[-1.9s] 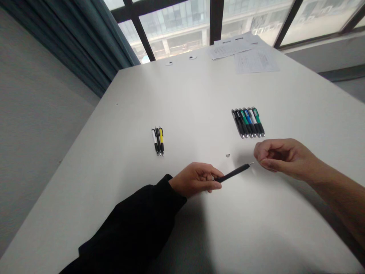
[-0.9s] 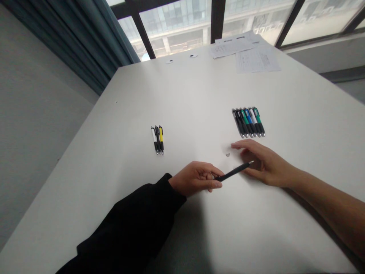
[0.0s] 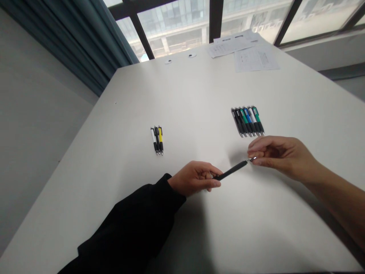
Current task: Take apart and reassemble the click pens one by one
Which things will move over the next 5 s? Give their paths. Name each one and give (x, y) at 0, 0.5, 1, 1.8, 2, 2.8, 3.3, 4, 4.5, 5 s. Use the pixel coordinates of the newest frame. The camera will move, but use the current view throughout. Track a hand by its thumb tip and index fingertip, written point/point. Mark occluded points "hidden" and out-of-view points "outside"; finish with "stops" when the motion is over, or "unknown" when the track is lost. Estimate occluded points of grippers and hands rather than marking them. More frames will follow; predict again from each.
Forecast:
black click pen: (229, 172) (230, 173) (230, 173) (229, 173) (229, 174) (229, 174) (217, 160) (221, 160) (214, 152) (229, 128)
left hand: (223, 187)/(223, 178) (223, 188)/(223, 179) (223, 188)/(223, 180) (223, 185)/(222, 181) (224, 186)/(222, 181) (222, 185)/(222, 179) (211, 158)/(204, 145) (219, 145)/(218, 133) (215, 138)/(206, 130) (207, 132)/(201, 129)
right hand: (253, 164)/(251, 153) (252, 164)/(249, 156) (250, 166)/(248, 159) (248, 167)/(248, 162) (245, 165)/(245, 162) (246, 166)/(258, 178) (236, 169)/(241, 185) (225, 178)/(221, 177) (222, 174)/(229, 183) (235, 141)/(236, 147)

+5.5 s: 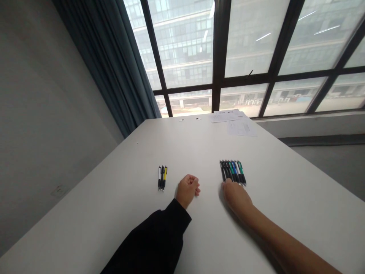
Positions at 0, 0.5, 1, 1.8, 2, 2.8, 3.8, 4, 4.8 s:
yellow click pen: (165, 177) (165, 177) (169, 178) (203, 188) (203, 187) (201, 186) (202, 188) stops
left hand: (198, 177)/(197, 182) (168, 186)/(166, 185) (165, 186)/(166, 189) (189, 188)/(189, 191) (189, 188)/(186, 188) (186, 184)/(184, 187) (186, 184)/(183, 193) (186, 184)/(184, 194) (185, 183)/(184, 199)
right hand: (226, 185)/(227, 189) (222, 189)/(225, 197) (212, 198)/(221, 208) (218, 186)/(217, 187) (218, 187)/(217, 188) (218, 186)/(219, 187) (218, 185)/(220, 192) (219, 185)/(221, 194) (218, 186)/(222, 199)

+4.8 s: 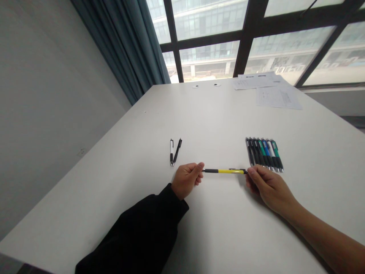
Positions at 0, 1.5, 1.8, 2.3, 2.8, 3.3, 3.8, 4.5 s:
yellow click pen: (225, 171) (207, 183) (217, 178) (222, 186) (221, 188) stops
left hand: (204, 162)/(201, 178) (229, 191)/(218, 185) (215, 176)/(207, 168) (223, 188)/(217, 188) (222, 192)/(215, 194) stops
right hand: (247, 169)/(250, 185) (233, 195)/(231, 196) (240, 178)/(242, 196) (234, 186)/(239, 201) (234, 188)/(237, 203) (234, 187)/(236, 202) (233, 191)/(236, 203) (233, 190)/(229, 188)

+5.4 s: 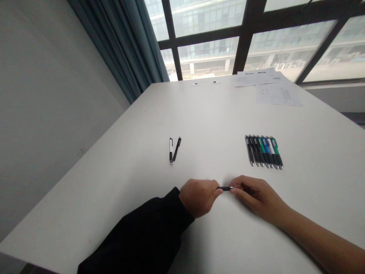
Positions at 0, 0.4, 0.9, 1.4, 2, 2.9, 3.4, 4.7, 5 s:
left hand: (221, 190)/(213, 194) (221, 190)/(213, 194) (220, 189)/(218, 189) (226, 196)/(217, 190) (225, 194)/(217, 190) (225, 193)/(215, 194) (224, 191)/(216, 193) (224, 190)/(219, 185) (221, 186)/(220, 185)
right hand: (232, 191)/(232, 193) (232, 190)/(231, 192) (232, 191)/(231, 192) (233, 191)/(232, 192) (234, 192)/(232, 192) (235, 193)/(235, 198) (242, 183)/(239, 181) (237, 191)/(231, 188) (242, 183)/(243, 189)

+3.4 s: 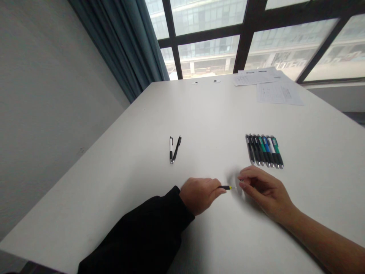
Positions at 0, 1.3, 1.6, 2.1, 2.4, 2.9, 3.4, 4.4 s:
yellow click pen: (221, 187) (220, 184) (219, 182) (205, 177) (207, 188) (202, 181) (204, 185) (210, 189)
thin ink refill: hidden hidden (233, 183) (235, 176) (232, 176) (223, 176) (223, 182) (229, 185)
left hand: (224, 190)/(216, 192) (224, 189)/(219, 184) (221, 185)/(220, 184) (203, 179)/(205, 178) (212, 179)/(216, 173) (205, 173)/(209, 176) (207, 177)/(211, 180) (216, 187)/(214, 186)
right hand: (242, 182)/(239, 180) (237, 190)/(231, 187) (242, 182)/(243, 188) (253, 173)/(254, 180) (249, 174)/(250, 180) (254, 174)/(256, 181) (241, 187)/(241, 192) (244, 188)/(246, 192)

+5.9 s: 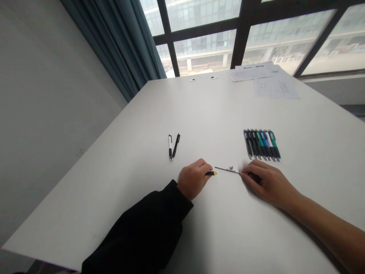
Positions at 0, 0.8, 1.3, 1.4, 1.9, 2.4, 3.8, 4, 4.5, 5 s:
yellow click pen: (209, 174) (226, 181) (221, 176) (222, 174) (223, 172) (224, 172) (225, 172) (225, 172) (225, 171) (221, 177)
left hand: (214, 173)/(211, 172) (225, 183)/(225, 182) (218, 181)/(213, 168) (214, 178)/(208, 167) (210, 172)/(209, 168) (209, 171)/(208, 168) (210, 172)/(211, 166) (210, 172)/(210, 168) (209, 170)/(211, 167) (218, 180)/(218, 175)
right hand: (244, 175)/(242, 177) (240, 188)/(235, 187) (243, 184)/(241, 184) (245, 183)/(243, 183) (246, 179)/(248, 180) (246, 178)/(248, 180) (246, 179)/(248, 179) (245, 178)/(247, 179) (246, 178)/(248, 180) (243, 185)/(243, 184)

